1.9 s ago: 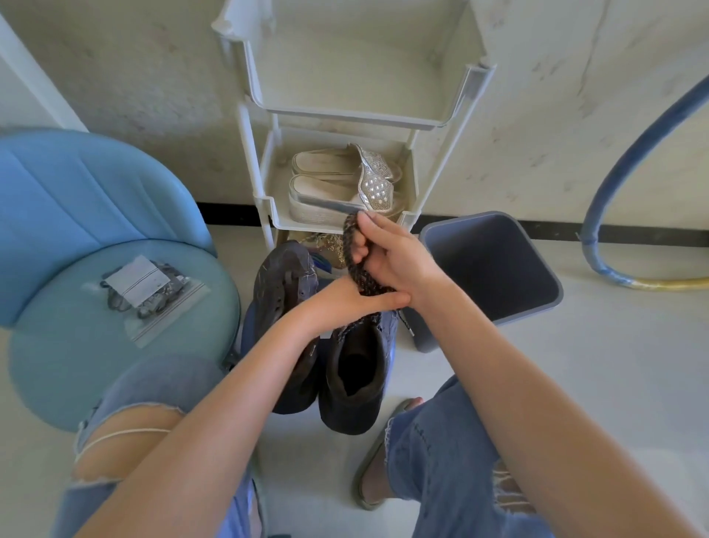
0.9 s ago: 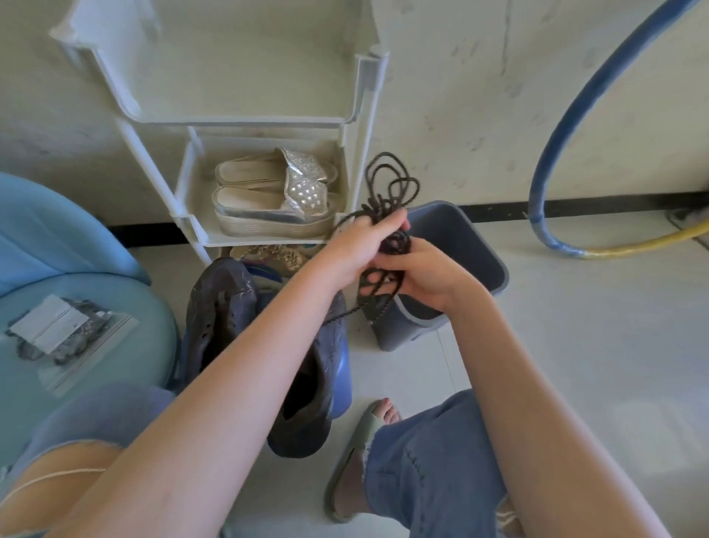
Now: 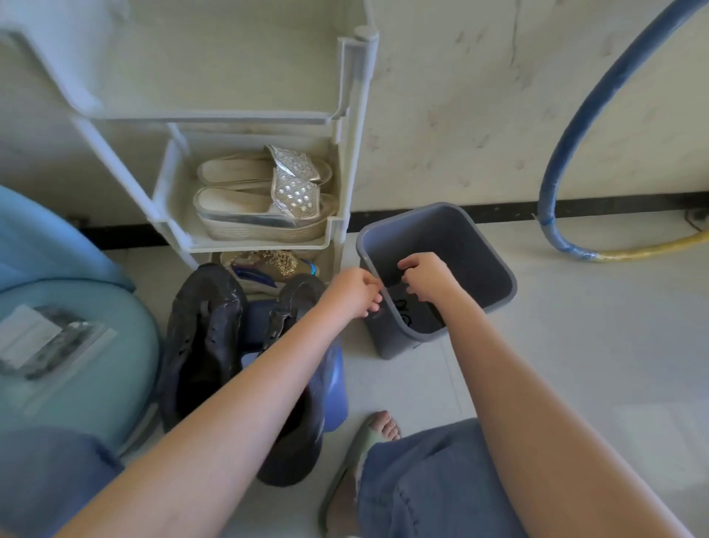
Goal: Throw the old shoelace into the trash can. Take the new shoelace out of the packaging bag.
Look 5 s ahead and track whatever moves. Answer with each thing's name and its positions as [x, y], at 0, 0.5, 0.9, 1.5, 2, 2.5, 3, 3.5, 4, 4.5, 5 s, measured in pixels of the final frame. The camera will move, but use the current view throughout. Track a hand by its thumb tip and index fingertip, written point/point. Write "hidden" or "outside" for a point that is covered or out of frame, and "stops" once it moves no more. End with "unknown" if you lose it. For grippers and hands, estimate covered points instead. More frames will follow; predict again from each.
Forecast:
clear plastic bag with white label: [50, 348] [50, 348] [50, 348] [64, 330] [122, 351] [129, 319] [123, 330] [135, 331] [176, 313] [244, 307] [237, 286]
left hand: [372, 285]/[383, 289] [120, 336]/[134, 337] [44, 376]/[60, 362] [81, 349]/[85, 345] [117, 320]/[96, 328] [87, 308]/[79, 318] [77, 304]/[83, 311] [88, 299]/[101, 307] [111, 262]/[130, 277] [211, 250]/[221, 273] [178, 235]/[180, 236]
right hand: [409, 278]/[394, 266] [203, 321]/[203, 326] [197, 308]/[210, 309] [123, 341]/[136, 347] [82, 310]/[101, 324] [114, 300]/[112, 312] [84, 306]/[96, 318] [96, 310]/[104, 309] [168, 274]/[171, 284] [248, 287]/[239, 291] [244, 279]/[227, 248]

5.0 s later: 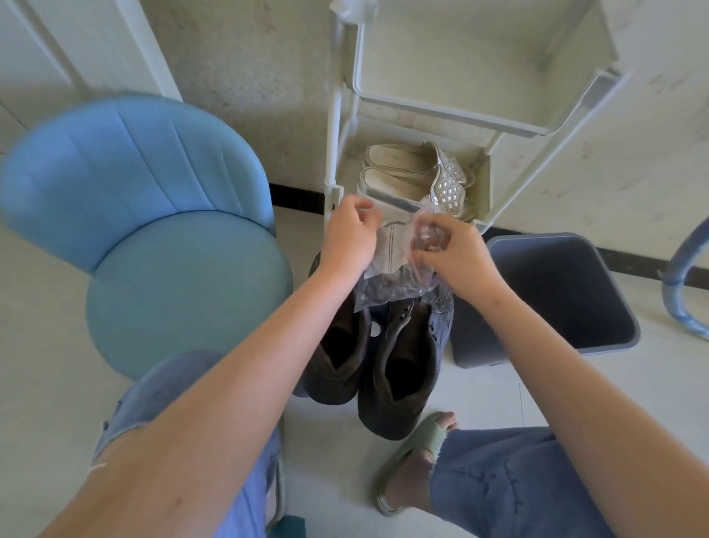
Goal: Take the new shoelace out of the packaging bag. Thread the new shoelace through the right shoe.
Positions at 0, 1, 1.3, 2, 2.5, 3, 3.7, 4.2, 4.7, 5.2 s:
clear plastic bag with white label: [395, 257] [412, 251] [385, 234] [415, 242] [434, 285] [526, 268] hidden hidden hidden hidden
gray-brown new shoelace: hidden hidden [454, 225] [416, 315] [423, 327] [429, 334] [426, 312] [437, 210] [442, 211] [446, 241]
gray-brown new shoelace: hidden hidden hidden [397, 331] [430, 333] stops
left hand: [381, 203]/[372, 204] [402, 222]/[401, 226] [349, 200]/[348, 212] [384, 208]/[382, 215] [421, 270]/[426, 275] [450, 322]/[442, 308] [431, 284]/[429, 281] [371, 203]/[378, 205] [396, 231]/[399, 243] [419, 227]/[440, 206]
right hand: [416, 253]/[411, 223] [413, 249]/[409, 238] [465, 225]/[458, 219] [415, 290]/[418, 290] [449, 279]/[444, 266] [566, 268]/[562, 263] [437, 292]/[434, 299] [456, 217]/[450, 235] [462, 215]/[450, 229] [466, 259]/[458, 264]

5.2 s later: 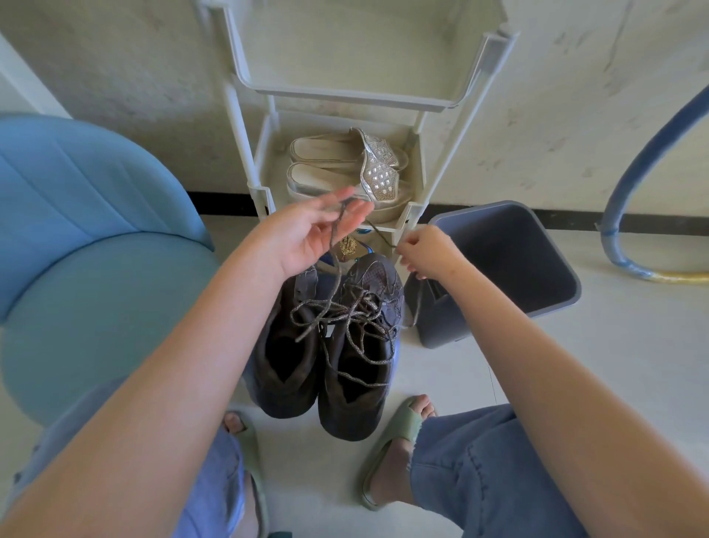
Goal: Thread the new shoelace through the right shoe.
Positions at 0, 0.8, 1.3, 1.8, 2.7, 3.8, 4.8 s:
gray-brown new shoelace: [377, 231] [420, 256] [376, 286] [420, 267] [408, 252] [398, 291] [407, 272]
gray-brown new shoelace: [349, 327] [355, 329] [312, 294] [271, 273] [269, 301] stops
left hand: [342, 221]/[361, 196] [356, 329]/[352, 285] [293, 223]/[298, 233] [234, 215]/[240, 234] [354, 251]/[358, 244] [375, 284]/[372, 284] [379, 257]/[391, 260]
right hand: [404, 245]/[399, 250] [422, 178]/[410, 193] [365, 264]/[372, 284] [453, 214]/[452, 226] [430, 191]/[425, 211] [398, 266]/[399, 283] [404, 274]/[397, 283]

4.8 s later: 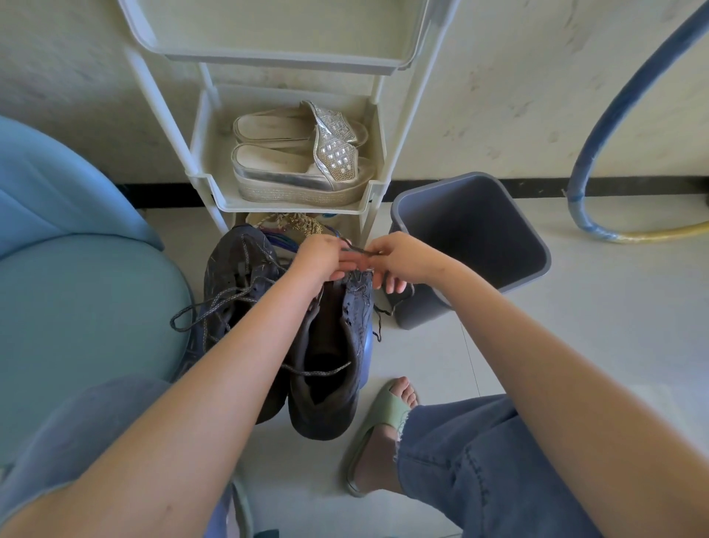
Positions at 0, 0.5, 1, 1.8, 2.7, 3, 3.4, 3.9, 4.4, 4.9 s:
gray-brown new shoelace: [371, 257] [384, 284] [389, 313] [387, 324] [382, 325] [381, 326] [381, 328] [381, 330] [379, 334] [356, 297]
left hand: [341, 243]/[354, 246] [355, 231]/[360, 230] [352, 290]/[327, 280] [352, 293]/[338, 285] [341, 280]/[337, 274] [332, 279]/[331, 277] [331, 278]/[330, 268] [314, 278]/[315, 263] [310, 270]/[309, 263] [330, 295]/[330, 274]
right hand: [368, 260]/[362, 270] [348, 244]/[347, 229] [366, 272]/[371, 281] [362, 276]/[359, 278] [348, 276]/[356, 286] [337, 285]/[352, 294] [343, 291]/[341, 272] [325, 293]/[326, 272] [320, 292]/[325, 281] [325, 241]/[322, 250]

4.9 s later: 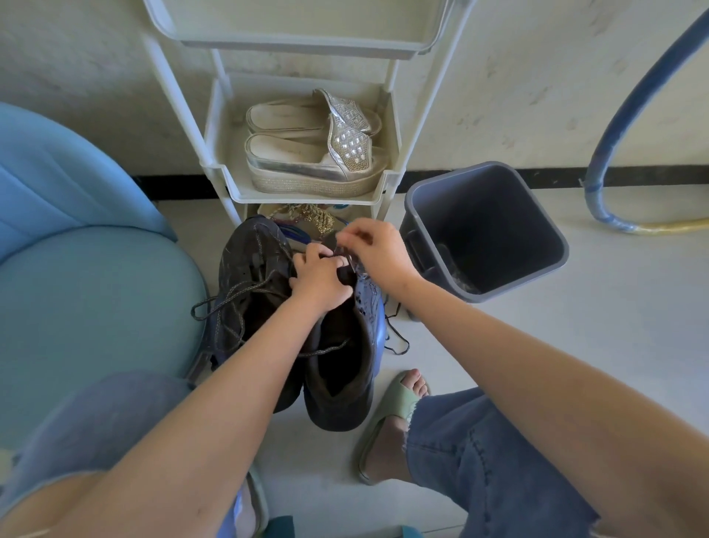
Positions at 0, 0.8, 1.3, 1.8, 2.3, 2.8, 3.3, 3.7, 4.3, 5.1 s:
gray-brown new shoelace: [371, 288] [324, 239] [300, 256] [339, 268] [328, 236] [370, 255] [361, 263] [363, 283] [360, 285] [357, 286]
left hand: [344, 287]/[344, 265] [329, 240]/[329, 260] [239, 186]/[259, 198] [337, 259]/[334, 258] [333, 197]/[328, 212] [390, 218]/[395, 222] [323, 260]/[332, 263] [332, 272]/[333, 268] [326, 267]/[320, 259] [322, 264]/[312, 259]
right hand: [340, 231]/[337, 240] [334, 288]/[333, 272] [346, 288]/[341, 266] [347, 289]/[343, 261] [344, 268]/[332, 244] [385, 166]/[374, 174] [375, 237]/[356, 228] [349, 255]/[356, 262] [359, 263]/[355, 263] [361, 260]/[349, 264]

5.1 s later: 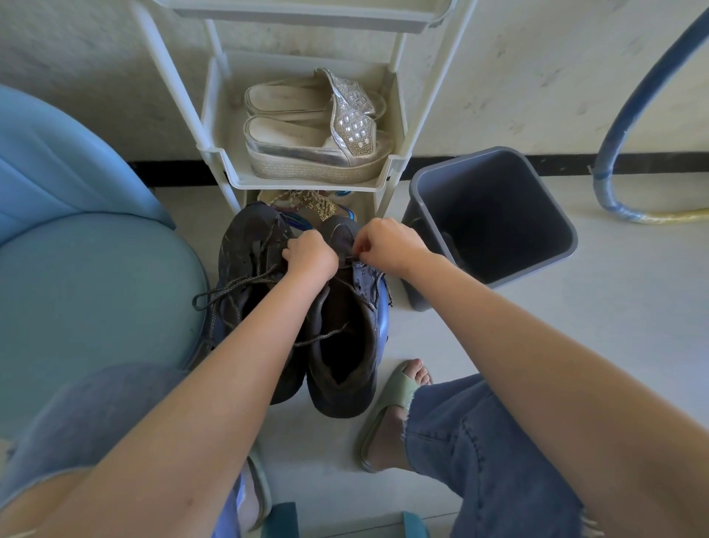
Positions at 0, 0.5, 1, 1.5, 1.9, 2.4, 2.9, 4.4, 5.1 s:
gray-brown new shoelace: [360, 275] [358, 276] [357, 276] [355, 280] [349, 278] [321, 225] [295, 187] [327, 215] [336, 241]
left hand: [325, 253]/[314, 248] [337, 255]/[317, 250] [328, 256]/[315, 245] [327, 252]/[316, 238] [329, 253]/[315, 240] [341, 248]/[343, 252] [244, 155]/[269, 158] [272, 199]/[284, 200] [334, 237]/[333, 233]
right hand: [365, 249]/[352, 253] [363, 253]/[354, 255] [356, 252]/[354, 254] [347, 261]/[342, 250] [340, 255]/[332, 251] [307, 151]/[305, 154] [323, 239]/[322, 246] [345, 248]/[347, 254] [342, 237]/[335, 234]

